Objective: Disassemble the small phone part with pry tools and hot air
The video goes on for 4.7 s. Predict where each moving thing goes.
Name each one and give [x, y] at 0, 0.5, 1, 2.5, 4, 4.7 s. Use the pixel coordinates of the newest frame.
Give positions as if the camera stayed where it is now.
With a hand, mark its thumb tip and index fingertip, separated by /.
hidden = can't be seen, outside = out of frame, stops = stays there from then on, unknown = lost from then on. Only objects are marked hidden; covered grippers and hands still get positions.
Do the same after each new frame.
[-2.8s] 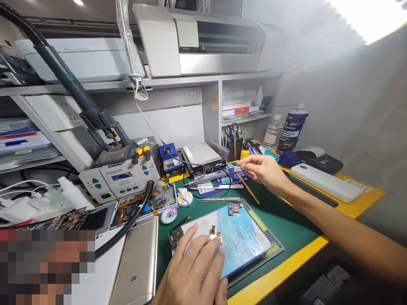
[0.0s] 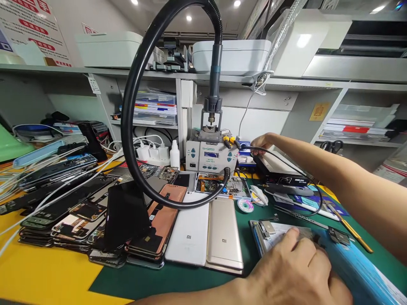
small phone part with flex cables: hidden hidden [310, 239] [366, 244] [366, 260] [355, 261]
left hand: [343, 294]/[325, 287] [338, 282]/[322, 284] outside/[326, 283] unknown

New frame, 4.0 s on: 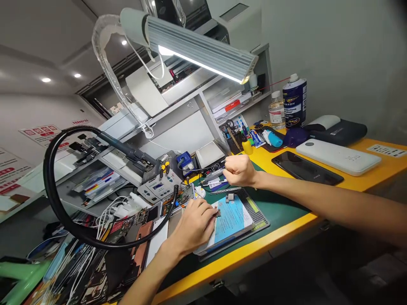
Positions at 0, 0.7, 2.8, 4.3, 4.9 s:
hot air gun handpiece: [124, 149] [124, 149] [63, 147] [176, 181] [174, 184]
left hand: [214, 216]/[219, 213] [219, 212]/[212, 219] [29, 145]/[57, 135] [164, 177]/[188, 180] [162, 179]/[189, 181]
right hand: [217, 169]/[224, 169] [218, 165]/[217, 160] [220, 158]/[220, 151] [231, 152]/[233, 149] [244, 175]/[245, 173]

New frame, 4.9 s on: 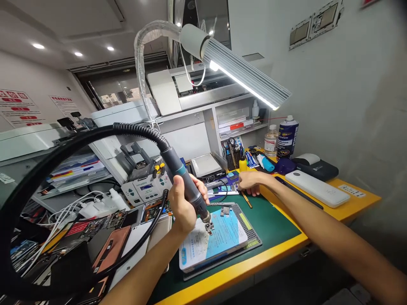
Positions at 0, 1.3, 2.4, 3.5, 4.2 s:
metal tweezers: [221, 203] [218, 203] [217, 194] [211, 206] [211, 207]
left hand: [177, 176]/[199, 184] [173, 173]/[194, 181] [172, 169]/[190, 179] [181, 172]/[197, 183] [183, 173]/[199, 184]
right hand: [237, 191]/[238, 189] [227, 205]/[230, 202] [218, 196]/[221, 197] [215, 213]/[213, 210] [214, 214]/[213, 211]

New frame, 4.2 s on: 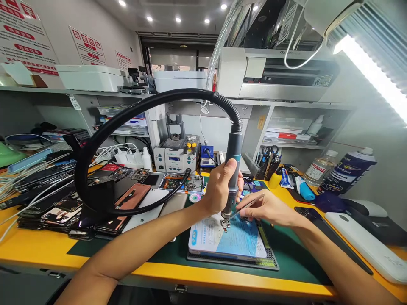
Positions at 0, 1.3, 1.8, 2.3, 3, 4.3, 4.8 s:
left hand: [234, 160]/[241, 178] [241, 165]/[244, 184] [236, 162]/[242, 183] [238, 164]/[244, 185] [237, 163]/[243, 184] [229, 156]/[240, 179] [236, 160]/[241, 180]

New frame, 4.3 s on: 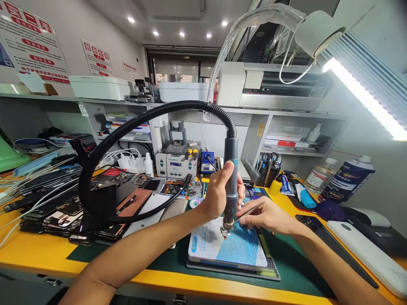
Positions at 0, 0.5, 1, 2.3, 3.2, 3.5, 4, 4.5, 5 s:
left hand: [229, 163]/[240, 185] [235, 167]/[241, 187] [234, 164]/[239, 184] [240, 171]/[243, 190] [237, 164]/[241, 185] [232, 166]/[239, 186] [232, 165]/[241, 187] [238, 165]/[245, 187] [236, 166]/[241, 186]

